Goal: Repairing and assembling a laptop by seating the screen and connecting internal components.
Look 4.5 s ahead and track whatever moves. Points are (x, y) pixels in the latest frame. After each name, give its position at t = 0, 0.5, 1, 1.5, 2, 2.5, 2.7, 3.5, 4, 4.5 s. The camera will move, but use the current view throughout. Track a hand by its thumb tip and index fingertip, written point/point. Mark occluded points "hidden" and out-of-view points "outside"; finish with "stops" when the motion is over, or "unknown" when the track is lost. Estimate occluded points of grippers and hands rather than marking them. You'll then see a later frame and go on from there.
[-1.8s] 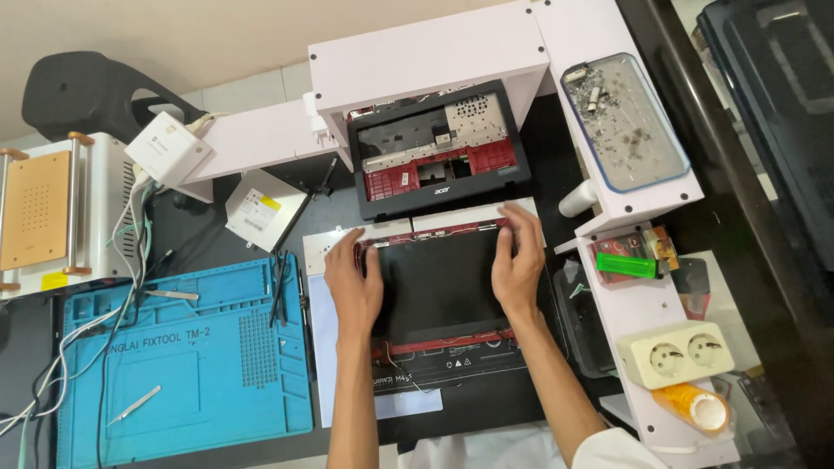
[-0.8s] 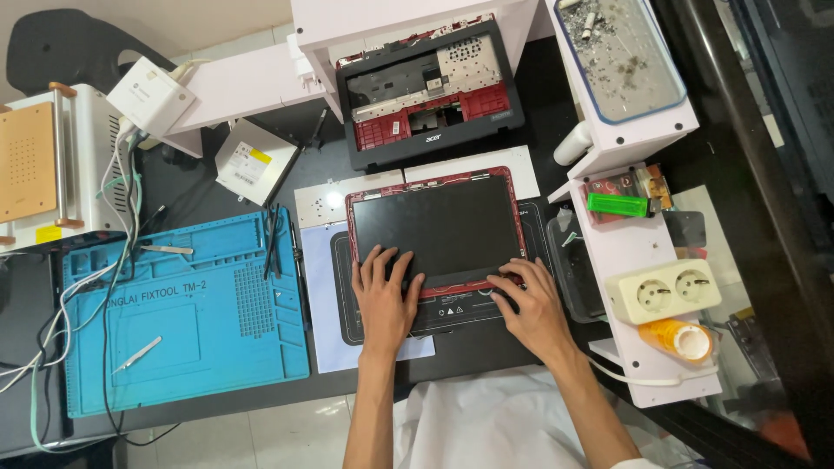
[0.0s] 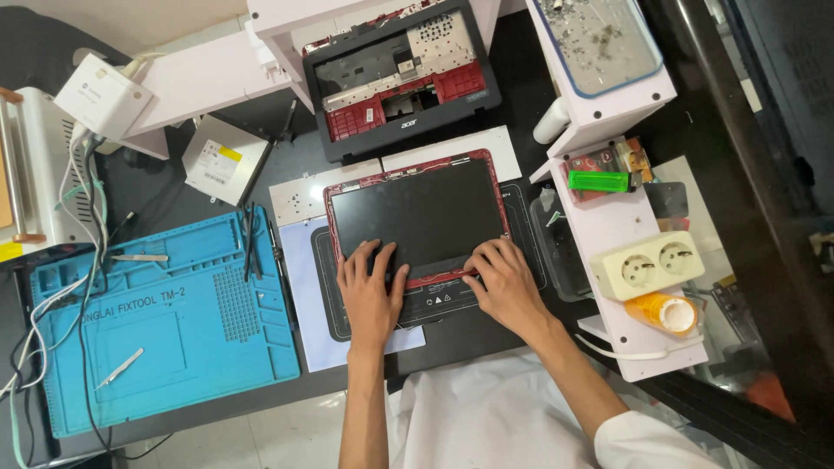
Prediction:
left hand: (404, 267)/(392, 245) (403, 265)/(392, 243) (406, 263)/(393, 242) (406, 261)/(395, 242) (439, 289)/(436, 273) (427, 284)/(428, 276) (426, 286)/(425, 280) (375, 303)/(362, 294) (365, 298)/(359, 294) (363, 278)/(359, 281)
right hand: (468, 279)/(471, 268) (471, 278)/(470, 268) (474, 277)/(470, 267) (475, 280)/(470, 266) (470, 282)/(469, 270) (469, 280)/(470, 272) (456, 283)/(454, 268) (435, 291)/(427, 277) (431, 287)/(425, 278) (410, 291)/(403, 272)

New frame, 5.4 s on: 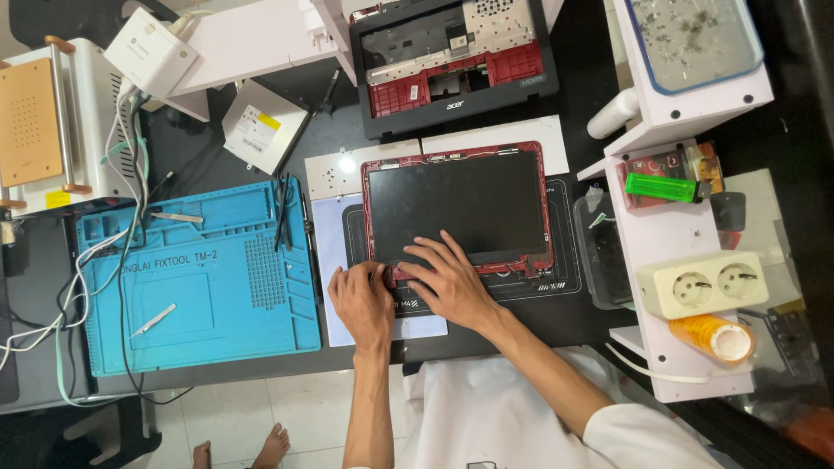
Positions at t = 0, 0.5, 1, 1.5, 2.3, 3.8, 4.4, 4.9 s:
left hand: (380, 267)/(377, 271) (379, 275)/(378, 275) (396, 275)/(394, 271) (400, 284)/(397, 274) (391, 288)/(390, 265) (382, 301)/(393, 267) (400, 302)/(393, 269) (391, 297)/(377, 267)
right hand: (412, 285)/(402, 267) (412, 285)/(402, 267) (412, 285)/(402, 267) (413, 284)/(399, 267) (409, 280)/(402, 267) (431, 283)/(422, 273) (522, 277)/(516, 266) (518, 276)/(515, 265)

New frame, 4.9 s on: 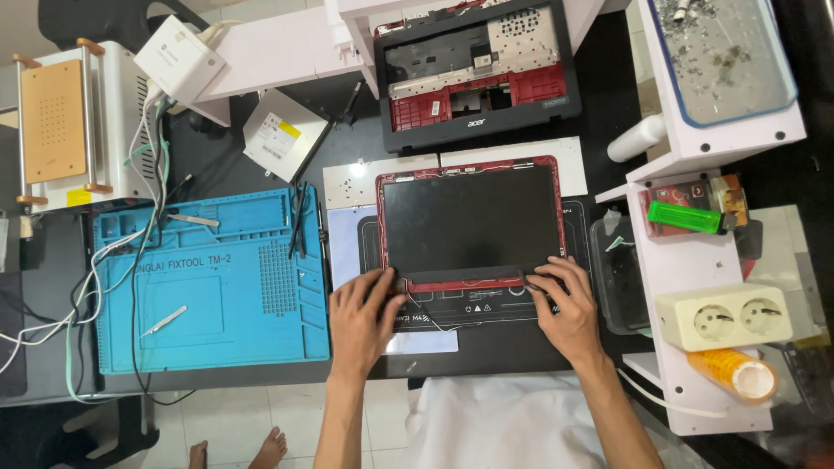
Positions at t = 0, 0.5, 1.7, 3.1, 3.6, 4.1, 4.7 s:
laptop screen in red lid: (470, 224) (470, 224) (470, 224) (476, 213) (484, 206) stops
black precision screwdriver: (325, 249) (323, 250) (324, 251) (379, 221) (377, 212) (355, 262) (372, 268)
left hand: (407, 302)/(395, 272) (330, 278)/(319, 271) (336, 285)/(322, 285) (372, 238)/(377, 232) (370, 223)/(384, 221) (344, 266)/(344, 261) (364, 278)/(359, 278)
right hand: (534, 289)/(532, 278) (524, 290)/(525, 280) (540, 293)/(544, 286) (451, 286)/(451, 241) (454, 273)/(457, 231) (435, 282)/(431, 247) (419, 284)/(416, 255)

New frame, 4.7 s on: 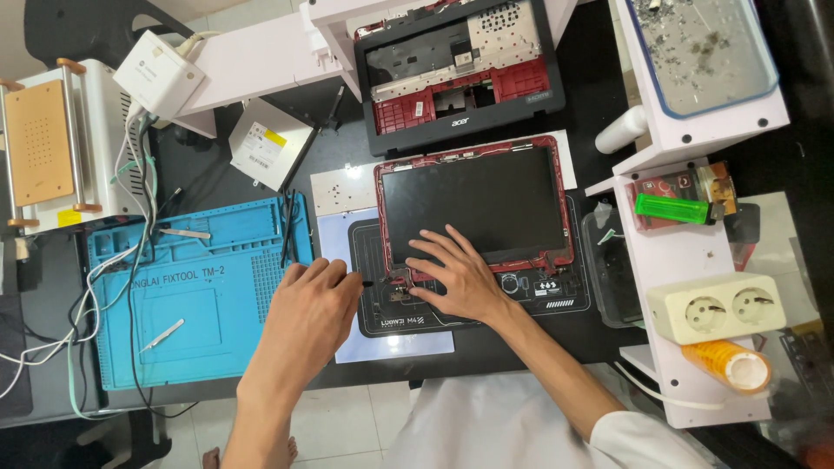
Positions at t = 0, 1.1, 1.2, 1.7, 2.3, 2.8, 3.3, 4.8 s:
left hand: (354, 296)/(349, 296) (382, 291)/(373, 294) (378, 297)/(385, 278) (370, 299)/(387, 275) (376, 289)/(381, 273) (361, 296)/(378, 261) (375, 293)/(378, 274) (371, 287)/(364, 284)

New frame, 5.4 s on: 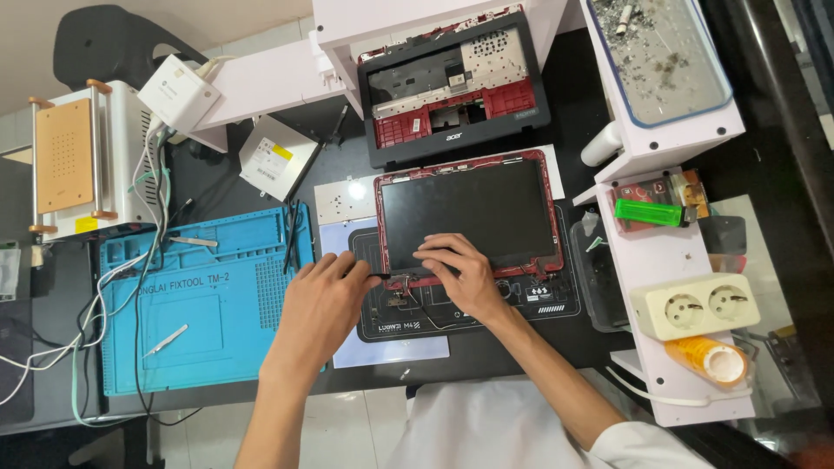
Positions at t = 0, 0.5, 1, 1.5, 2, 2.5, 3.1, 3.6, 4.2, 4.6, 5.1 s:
black precision screwdriver: (375, 276) (374, 276) (349, 283) (361, 282) (363, 281) (363, 281) (371, 281) (370, 283) (367, 283) (360, 278) (358, 274)
left hand: (371, 280)/(359, 281) (369, 281)/(359, 280) (338, 290)/(337, 284) (328, 303)/(348, 286) (333, 301)/(351, 288) (335, 301)/(353, 287) (351, 300)/(360, 281) (362, 288)/(350, 286) (354, 293)/(351, 281) (355, 278)/(343, 278) (346, 282)/(337, 278)
right hand: (425, 263)/(418, 253) (412, 278)/(396, 261) (404, 297)/(399, 280) (404, 296)/(399, 280) (404, 296)/(400, 281) (404, 295)/(399, 281) (404, 296)/(399, 281) (405, 296)/(400, 281) (404, 295)/(399, 281) (406, 291)/(403, 273) (419, 264)/(418, 258)

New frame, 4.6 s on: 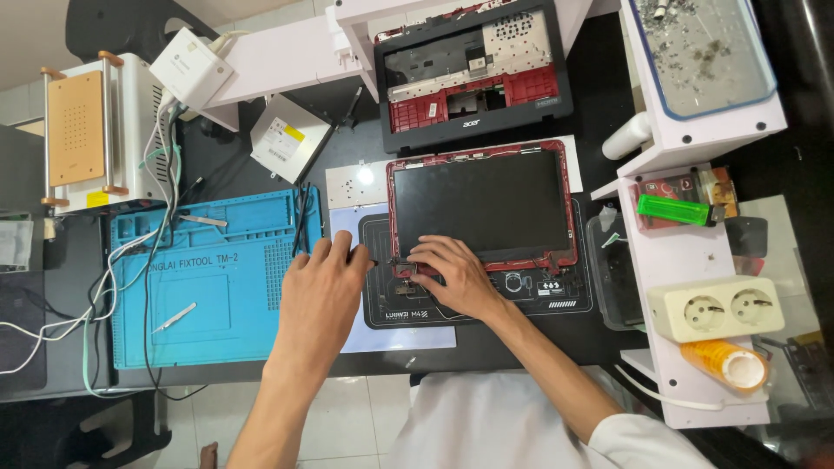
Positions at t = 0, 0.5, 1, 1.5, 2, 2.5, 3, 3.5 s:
black precision screwdriver: (369, 264) (367, 260) (383, 264) (356, 254) (362, 255) (367, 250) (372, 246) (372, 244)
left hand: (364, 264)/(352, 264) (354, 268)/(346, 264) (373, 269)/(366, 264) (344, 259)/(340, 254) (339, 266)/(351, 251) (345, 259)/(354, 248) (354, 257)/(363, 237) (352, 257)/(359, 240)
right hand: (415, 279)/(412, 261) (430, 252)/(429, 247) (420, 257)/(413, 251) (414, 282)/(410, 265) stops

